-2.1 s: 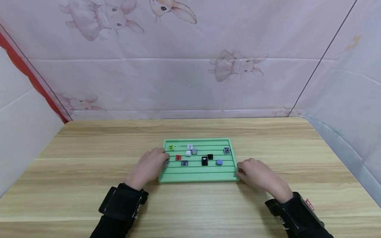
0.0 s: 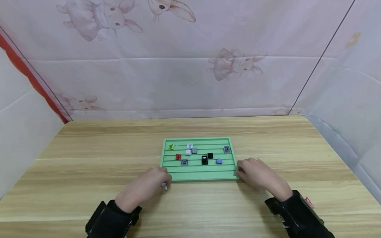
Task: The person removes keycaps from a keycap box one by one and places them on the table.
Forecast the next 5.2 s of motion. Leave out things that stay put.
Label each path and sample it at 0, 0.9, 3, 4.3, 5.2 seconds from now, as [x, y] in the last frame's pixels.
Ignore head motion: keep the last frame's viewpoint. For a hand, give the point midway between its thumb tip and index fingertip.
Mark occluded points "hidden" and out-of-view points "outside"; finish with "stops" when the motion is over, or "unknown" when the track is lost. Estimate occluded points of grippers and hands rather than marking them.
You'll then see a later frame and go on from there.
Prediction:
red keycap: [178, 157] [178, 157] [178, 157] [177, 156] [169, 166]
left hand: [164, 189] [164, 186] [175, 158] [175, 156] [168, 167]

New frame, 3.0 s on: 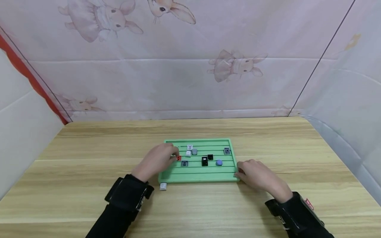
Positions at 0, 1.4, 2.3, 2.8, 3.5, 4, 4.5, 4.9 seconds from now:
red keycap: [179, 158] [177, 157] [169, 167] [165, 171] [164, 176] [163, 179] [166, 179] [170, 181]
left hand: [175, 159] [175, 157] [168, 168] [165, 174] [164, 181] [166, 184] [165, 183] [169, 186]

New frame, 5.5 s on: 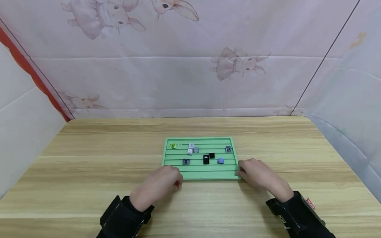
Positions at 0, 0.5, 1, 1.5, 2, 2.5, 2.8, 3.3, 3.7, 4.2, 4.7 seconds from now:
left hand: [175, 187] [176, 189] [175, 186] [173, 184] [172, 185] [171, 185] [172, 183] [160, 172] [155, 169] stops

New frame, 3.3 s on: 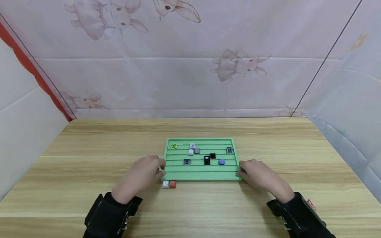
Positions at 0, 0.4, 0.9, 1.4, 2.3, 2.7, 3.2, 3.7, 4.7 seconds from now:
left hand: [162, 172] [156, 169] [155, 169] [155, 169] [160, 157] [165, 153] [170, 145] [174, 143] [173, 148]

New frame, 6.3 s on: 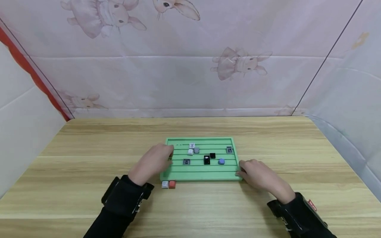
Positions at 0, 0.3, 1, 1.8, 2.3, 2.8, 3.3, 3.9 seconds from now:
lime green keycap: hidden [168, 160] [168, 161] [169, 168] [170, 172] [174, 173] [180, 179] [183, 184]
left hand: [169, 161] [169, 164] [169, 165] [168, 170] [169, 177] [174, 179] [179, 181] [181, 185]

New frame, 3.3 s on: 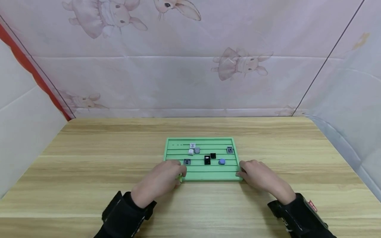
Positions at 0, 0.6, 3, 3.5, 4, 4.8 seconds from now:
left hand: [179, 181] [181, 185] [177, 180] [178, 183] [176, 181] [160, 167]

